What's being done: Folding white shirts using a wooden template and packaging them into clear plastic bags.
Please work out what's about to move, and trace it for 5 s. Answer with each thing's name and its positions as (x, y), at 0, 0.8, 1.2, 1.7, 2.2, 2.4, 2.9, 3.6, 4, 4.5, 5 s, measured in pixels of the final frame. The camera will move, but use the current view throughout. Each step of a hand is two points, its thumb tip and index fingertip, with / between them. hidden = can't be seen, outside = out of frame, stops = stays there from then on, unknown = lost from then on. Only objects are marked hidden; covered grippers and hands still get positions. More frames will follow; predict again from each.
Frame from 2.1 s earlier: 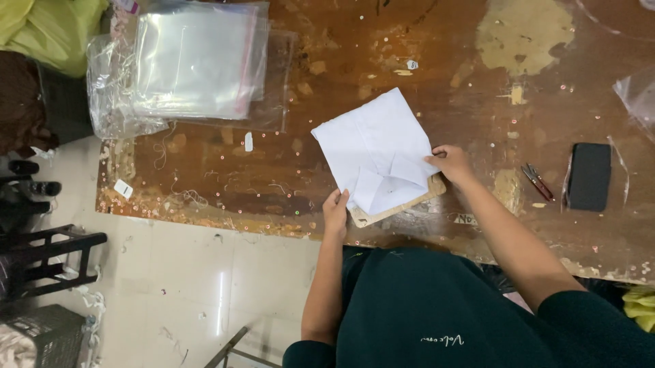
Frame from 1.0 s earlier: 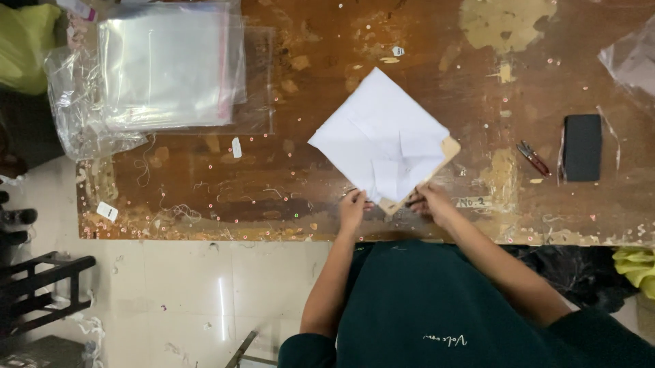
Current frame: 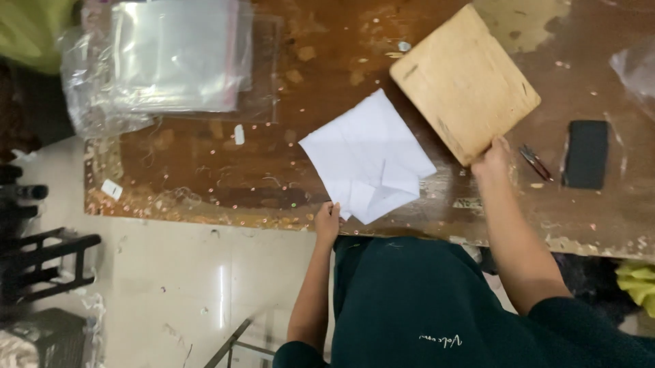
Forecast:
white shirt: (368, 156) (369, 172) (369, 155) (371, 155) (394, 160) (413, 168) (442, 178) (396, 200) (415, 179) (397, 149) (384, 148)
wooden folding board: (466, 85) (436, 61) stops
clear plastic bag: (215, 70) (215, 70) (215, 70) (217, 58) (305, 114) (313, 161) (324, 164) (331, 141) (355, 141) (397, 155) (389, 158)
left hand: (337, 203)/(337, 206) (352, 195)/(330, 181) (384, 180)/(386, 168) (280, 119)/(274, 103) (352, 192)/(350, 180) (373, 215)/(370, 201) (392, 188)/(382, 166) (363, 165)/(377, 160) (400, 184)/(412, 174) (437, 216)/(446, 207) (429, 224)/(440, 201)
right hand: (496, 132)/(492, 127) (401, 172)/(411, 154) (366, 156)/(373, 155) (368, 151)/(379, 152) (394, 162)/(401, 168) (412, 168)/(420, 175) (439, 178)/(447, 187) (400, 211)/(398, 203) (412, 192)/(410, 185) (398, 167)/(402, 159) (379, 159)/(400, 135)

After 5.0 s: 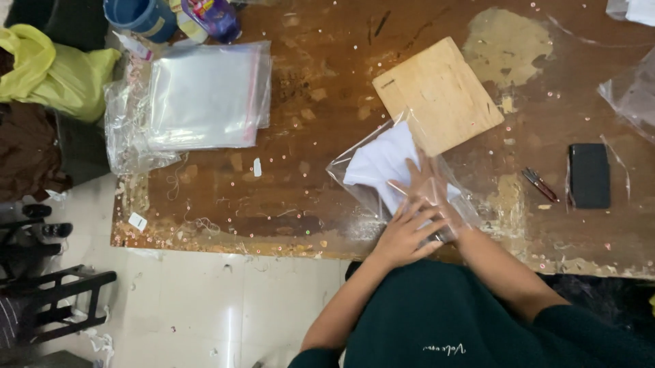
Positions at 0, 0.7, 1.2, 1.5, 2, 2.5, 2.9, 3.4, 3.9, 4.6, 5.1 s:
white shirt: (394, 174) (402, 179) (405, 184) (393, 179) (387, 186) (388, 153) (386, 148) (380, 141) (378, 145) (374, 151) (375, 152)
clear plastic bag: (399, 179) (405, 182) (404, 186) (391, 179) (391, 189) (393, 158) (388, 155) (386, 153) (382, 156) (378, 159) (381, 164)
left hand: (441, 241)/(450, 219) (385, 215)/(359, 212) (382, 212)/(355, 205) (363, 208)/(344, 204) (359, 199)/(352, 196) (408, 195)/(398, 182) (380, 222)/(366, 192) (369, 226)/(357, 214) (367, 227)/(365, 218) (345, 218)/(354, 220) (334, 230)/(336, 210)
right hand: (389, 184)/(408, 161) (423, 207)/(441, 180) (403, 220)/(413, 193) (369, 217)/(365, 196) (426, 208)/(435, 186) (419, 203)/(400, 215) (421, 197)/(426, 184) (422, 206)/(431, 182) (372, 227)/(370, 219) (458, 198)/(454, 195) (461, 182)/(465, 172)

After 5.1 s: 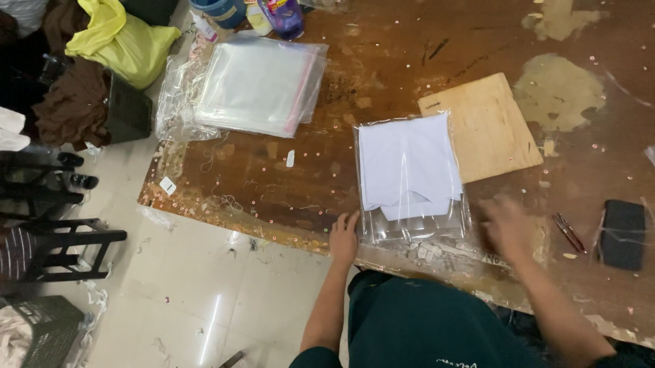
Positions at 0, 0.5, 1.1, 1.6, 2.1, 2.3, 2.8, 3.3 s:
white shirt: (407, 167) (411, 171) (424, 193) (426, 190) (423, 192) (432, 214) (438, 211) (405, 180)
clear plastic bag: (411, 179) (413, 177) (424, 195) (427, 191) (422, 194) (433, 217) (438, 213) (405, 182)
left hand: (351, 234)/(357, 215) (369, 241)/(371, 236) (375, 223)/(369, 214) (372, 236)/(385, 225) (468, 250)/(483, 241) (441, 249)/(448, 231) (411, 233)/(410, 215) (399, 214)/(396, 196)
right hand: (488, 211)/(492, 203) (469, 231)/(462, 228) (477, 234)/(474, 231) (449, 254)/(455, 228) (410, 254)/(411, 238) (414, 273)/(409, 264) (504, 215)/(502, 218) (426, 161)/(428, 152)

